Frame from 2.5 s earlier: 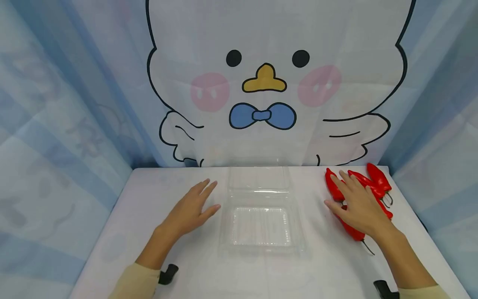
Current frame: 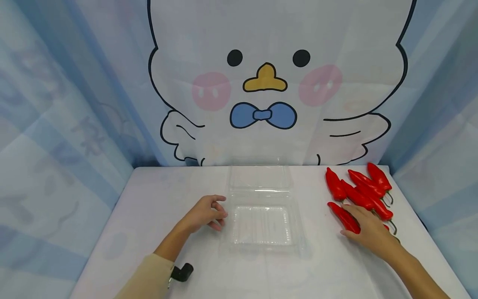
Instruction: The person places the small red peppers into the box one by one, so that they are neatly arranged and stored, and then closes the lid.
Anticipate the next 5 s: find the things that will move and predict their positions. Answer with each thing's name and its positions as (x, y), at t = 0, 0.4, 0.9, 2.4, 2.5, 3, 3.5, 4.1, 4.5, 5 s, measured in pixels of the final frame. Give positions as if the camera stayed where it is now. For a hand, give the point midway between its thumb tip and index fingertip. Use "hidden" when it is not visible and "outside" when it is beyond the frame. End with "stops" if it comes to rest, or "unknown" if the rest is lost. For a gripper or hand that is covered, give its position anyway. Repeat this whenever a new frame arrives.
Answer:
red chili pepper: (347, 218) (346, 220) (344, 222) (345, 219) (345, 219) (345, 215) (338, 208) (320, 200) (309, 200) (294, 198)
right hand: (341, 221) (341, 225) (341, 225) (343, 223) (343, 223) (343, 218) (337, 210) (323, 203) (313, 202) (299, 201)

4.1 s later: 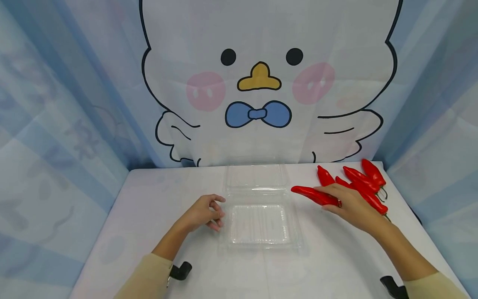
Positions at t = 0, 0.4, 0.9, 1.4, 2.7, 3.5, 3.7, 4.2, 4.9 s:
red chili pepper: (317, 196) (306, 195) (291, 194) (278, 195) (259, 203) (255, 207) stops
right hand: (320, 200) (310, 199) (296, 198) (284, 198) (264, 204) stops

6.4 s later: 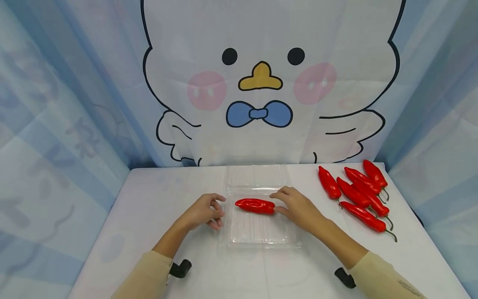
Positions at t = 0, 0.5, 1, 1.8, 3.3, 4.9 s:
right hand: (273, 204) (292, 200) (310, 201) (340, 204) (358, 216) (355, 217)

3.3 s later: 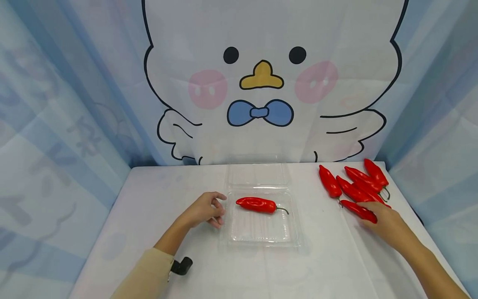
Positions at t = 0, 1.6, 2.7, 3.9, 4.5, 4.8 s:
long red chili pepper: (362, 213) (361, 214) (360, 215) (357, 205) (341, 197) (330, 197)
right hand: (358, 215) (356, 216) (355, 216) (356, 205) (342, 199) (332, 198)

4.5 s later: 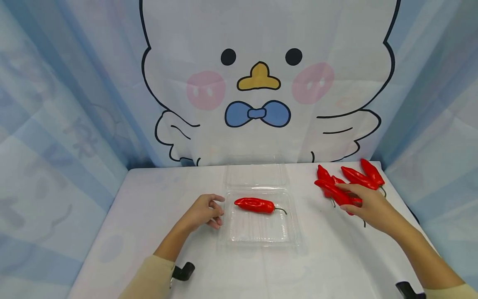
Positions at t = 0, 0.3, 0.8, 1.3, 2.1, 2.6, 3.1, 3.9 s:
long red chili pepper: (338, 195) (327, 195) (310, 191) (290, 192) (265, 199) (257, 206) (256, 212) (256, 216)
right hand: (339, 198) (329, 197) (312, 194) (293, 195) (268, 199) (261, 205) (260, 211) (259, 216)

